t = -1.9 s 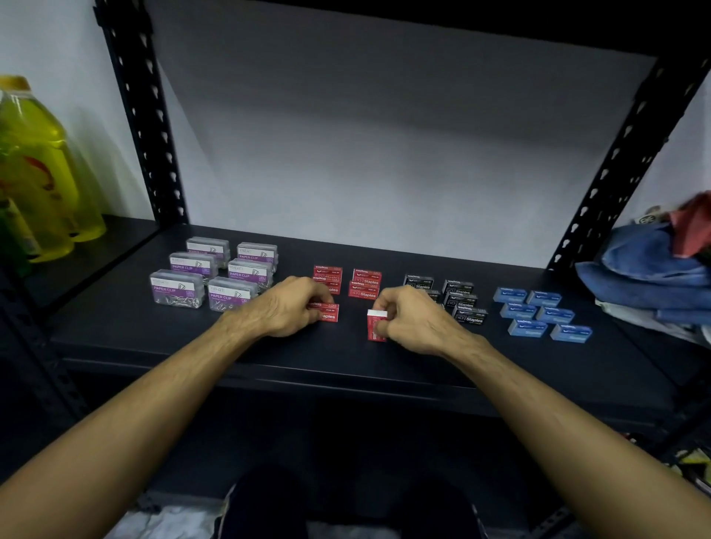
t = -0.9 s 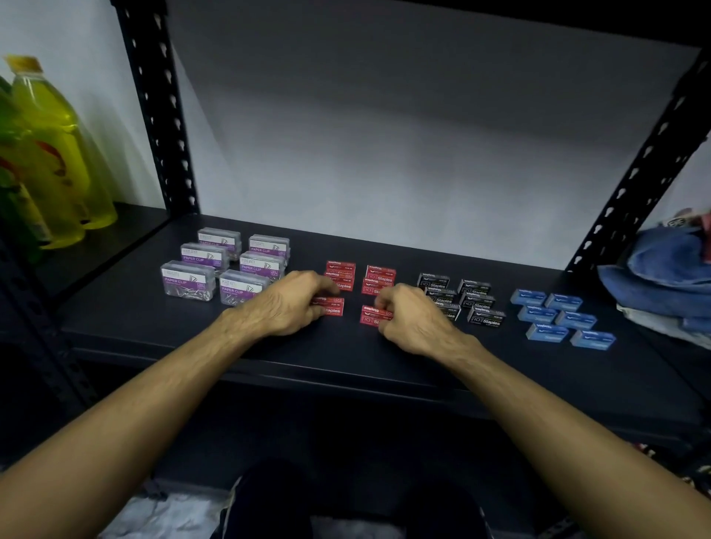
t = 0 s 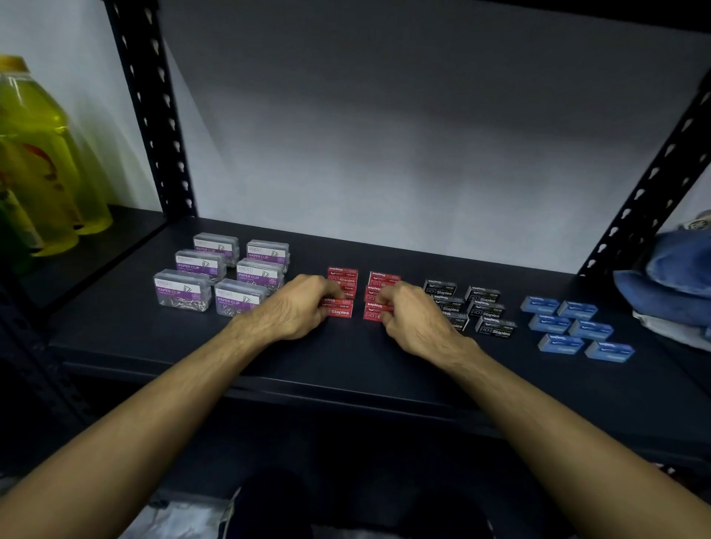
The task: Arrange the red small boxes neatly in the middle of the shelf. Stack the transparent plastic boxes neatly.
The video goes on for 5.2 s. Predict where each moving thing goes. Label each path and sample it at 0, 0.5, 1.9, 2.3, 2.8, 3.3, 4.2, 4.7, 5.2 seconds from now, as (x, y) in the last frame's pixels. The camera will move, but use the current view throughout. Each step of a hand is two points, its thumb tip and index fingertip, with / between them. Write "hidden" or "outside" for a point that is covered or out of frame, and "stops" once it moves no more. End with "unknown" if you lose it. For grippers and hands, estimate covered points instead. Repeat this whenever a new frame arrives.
small red staple box: (339, 308) (340, 307) (320, 303) stops
clear plastic box with purple label: (182, 290) (182, 290) (191, 291) (207, 293) (204, 294) (204, 294) (207, 295) (217, 292) (222, 291)
clear plastic box with purple label: (240, 298) (240, 298) (236, 298) (244, 298) (252, 301) (252, 301) (247, 299) (252, 295) (255, 294)
clear plastic box with purple label: (200, 263) (200, 263) (200, 263) (200, 263) (200, 263) (218, 272) (209, 271) (219, 271) (224, 271)
left hand: (329, 306)/(345, 292) (335, 301)/(341, 280) (185, 288)/(191, 268) (199, 290)/(205, 272) (175, 240)/(179, 232) (214, 256)/(223, 259) (211, 295)/(224, 255) (213, 295)/(235, 258) (217, 292)/(236, 256)
right hand: (386, 310)/(380, 307) (382, 307)/(382, 294) (235, 294)/(229, 268) (245, 294)/(238, 268) (250, 255)/(250, 248) (257, 253)/(246, 257) (231, 306)/(243, 257) (244, 300)/(246, 255) (245, 300)/(249, 255)

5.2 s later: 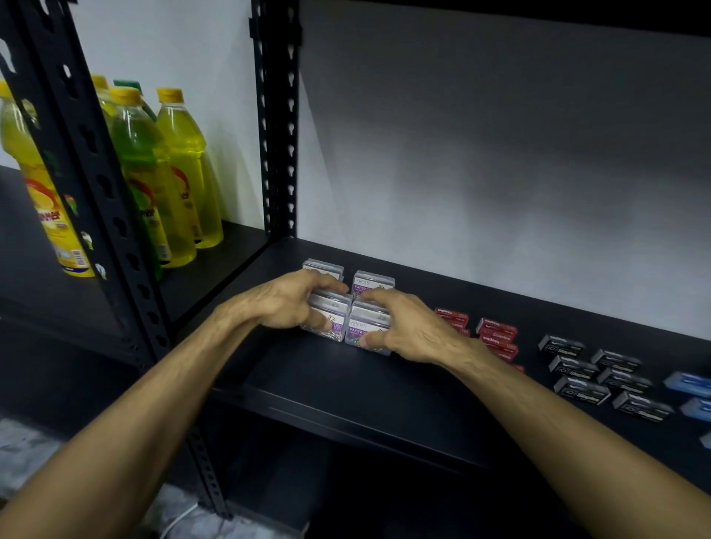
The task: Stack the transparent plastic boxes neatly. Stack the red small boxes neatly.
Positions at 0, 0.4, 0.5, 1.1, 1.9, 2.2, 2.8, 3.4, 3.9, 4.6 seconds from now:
clear plastic box with purple label: (323, 269) (323, 269) (323, 269) (338, 282) (343, 290) (337, 287) (336, 290) (336, 290) (338, 289) (340, 287)
clear plastic box with purple label: (373, 282) (373, 282) (373, 282) (368, 287) (368, 296) (377, 296) stops
left hand: (329, 326)/(346, 288) (317, 241)/(319, 237) (320, 248)/(323, 246) (339, 266)/(344, 266) (341, 274)/(345, 268) (344, 300)/(344, 270) (324, 332)/(344, 277) (320, 332)/(347, 280) (391, 264)/(395, 245) (454, 358)/(462, 346)
right hand: (359, 339)/(361, 289) (379, 271)/(382, 257) (381, 266)/(378, 256) (379, 275)/(365, 272) (375, 293)/(370, 278) (359, 328)/(372, 276) (368, 340)/(368, 285) (370, 341)/(369, 294) (428, 302)/(431, 274) (512, 369)/(500, 355)

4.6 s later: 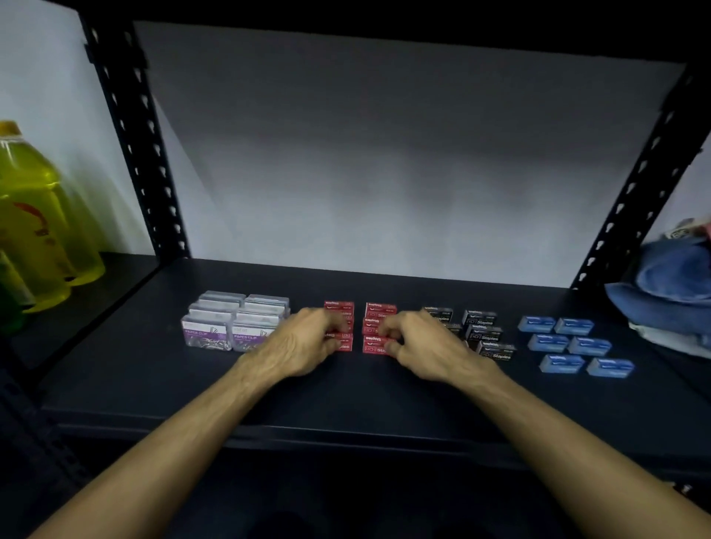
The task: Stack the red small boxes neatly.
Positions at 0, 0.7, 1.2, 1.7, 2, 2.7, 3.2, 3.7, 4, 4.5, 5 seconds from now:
small red staple box: (347, 323) (347, 323) (347, 323) (343, 324) (344, 325) (347, 337) stops
left hand: (339, 342)/(346, 330) (347, 347)/(354, 338) (349, 346)/(356, 337) (340, 305)/(345, 308) (341, 312)/(348, 317) (348, 323)/(357, 328) (355, 343)/(355, 337) (348, 348)/(357, 334) (348, 347)/(357, 332) (350, 303)/(348, 296) (346, 302)/(350, 309)
right hand: (385, 341)/(378, 331) (381, 344)/(373, 335) (378, 346)/(372, 335) (385, 311)/(377, 308) (379, 314)/(370, 316) (380, 323)/(365, 328) (363, 342)/(364, 337) (365, 350)/(360, 338) (365, 350)/(360, 334) (380, 290)/(381, 281) (376, 302)/(367, 301)

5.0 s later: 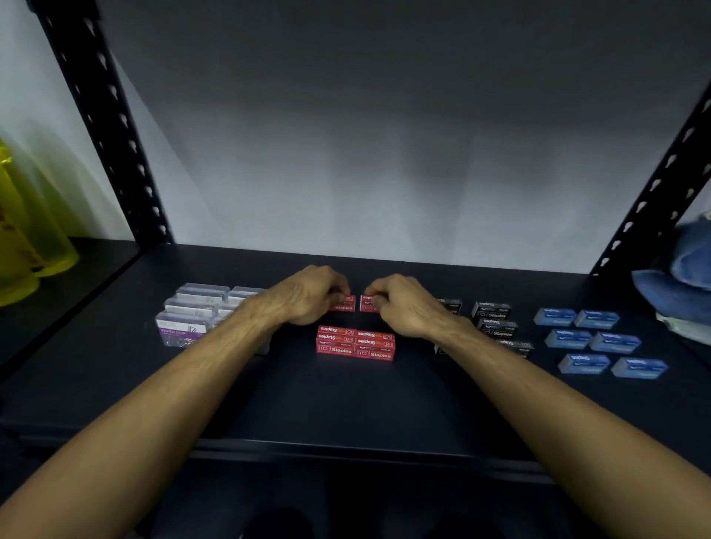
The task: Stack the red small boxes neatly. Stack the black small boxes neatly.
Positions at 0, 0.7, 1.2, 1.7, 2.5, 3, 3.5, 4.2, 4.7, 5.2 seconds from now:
small red staple box: (345, 302) (347, 324) stops
small red staple box: (368, 303) (367, 325) (364, 329) (371, 328) stops
small black staple box: (462, 356) (462, 356) (462, 356) (462, 356) (462, 356) (481, 353) (479, 356) (471, 354) (458, 354) (458, 354)
small black staple box: (518, 349) (518, 349) (518, 349) (518, 349) (514, 352) (512, 353) (500, 358) (491, 357) (497, 357) (497, 357)
left hand: (342, 294)/(347, 302) (348, 314)/(354, 320) (355, 335)/(354, 328) (342, 352)/(351, 323) (378, 300)/(375, 270) (463, 341)/(462, 324) (464, 348)/(467, 341) (463, 352)/(465, 345) (465, 311)/(464, 307) (462, 318)/(465, 317)
right hand: (375, 294)/(365, 292) (376, 312)/(359, 322) (364, 320)/(356, 328) (366, 359)/(360, 331) (406, 317)/(402, 284) (522, 346)/(502, 332) (507, 352)/(486, 344) (501, 353)/(480, 341) (512, 315)/(495, 307) (501, 315)/(482, 310)

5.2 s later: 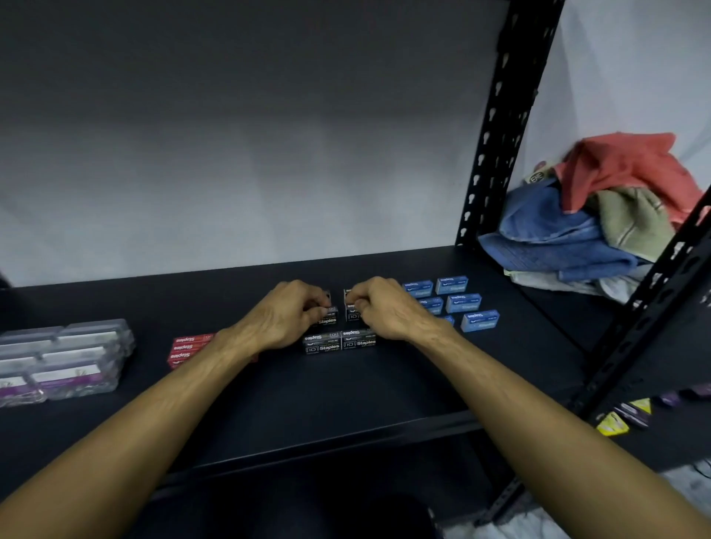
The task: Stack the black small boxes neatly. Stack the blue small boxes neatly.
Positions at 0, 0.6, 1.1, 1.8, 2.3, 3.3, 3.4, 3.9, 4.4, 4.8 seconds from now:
small black staple box: (327, 317) (328, 327) (328, 334) (322, 334) stops
small black staple box: (352, 313) (351, 324) (351, 331) stops
small black staple box: (327, 296) (327, 296) (327, 296) (327, 296) (324, 301) (327, 321) (327, 321) (324, 325) (317, 327) (317, 327)
small black staple box: (349, 296) (349, 296) (349, 296) (349, 296) (350, 297) (345, 320) (345, 320) (345, 323) (354, 323) (354, 323)
left hand: (326, 309)/(331, 307) (327, 318)/(333, 320) (336, 328)/(336, 329) (332, 326)/(327, 305) (317, 300)/(324, 299) (321, 313)/(327, 322) (320, 316)/(326, 323) (319, 317)/(326, 321) (350, 271)/(355, 272) (440, 319)/(435, 310)
right hand: (360, 299)/(346, 297) (355, 308)/(340, 314) (350, 318)/(338, 323) (338, 331)/(341, 311) (359, 289)/(343, 284) (354, 306)/(336, 318) (354, 307)/(336, 321) (352, 309)/(337, 321) (422, 272)/(404, 273) (482, 310)/(466, 297)

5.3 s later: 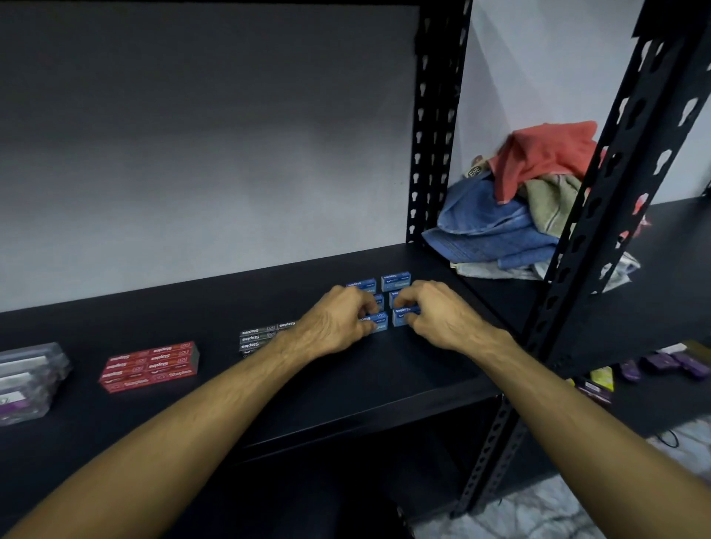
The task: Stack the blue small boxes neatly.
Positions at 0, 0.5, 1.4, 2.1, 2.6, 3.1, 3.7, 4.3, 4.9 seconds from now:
small blue staple box: (377, 322) (371, 324) (364, 327) (364, 327) (364, 327) (370, 327) (371, 327) (362, 330) (362, 330)
small blue staple box: (402, 317) (390, 320) (396, 319) (396, 319) (396, 319) (389, 324) (389, 323) (396, 321) (396, 321)
small blue staple box: (378, 301) (378, 301) (377, 304) (369, 312) (365, 317) stops
small blue staple box: (394, 298) (396, 298) (399, 299) (390, 306) (387, 311) (392, 311) stops
left hand: (375, 322)/(375, 313) (368, 322)/(371, 313) (379, 297)/(380, 296) (367, 301)/(371, 302) (364, 300)/(359, 315) (371, 326)/(374, 316) (370, 325)/(375, 315) (356, 275)/(355, 270) (361, 285)/(364, 284)
right hand: (407, 315)/(394, 307) (394, 317)/(380, 309) (412, 282)/(398, 282) (399, 291)/(380, 299) (394, 299)/(374, 303) (395, 320)/(377, 309) (396, 319)/(377, 311) (390, 273)/(386, 258) (390, 273)/(378, 276)

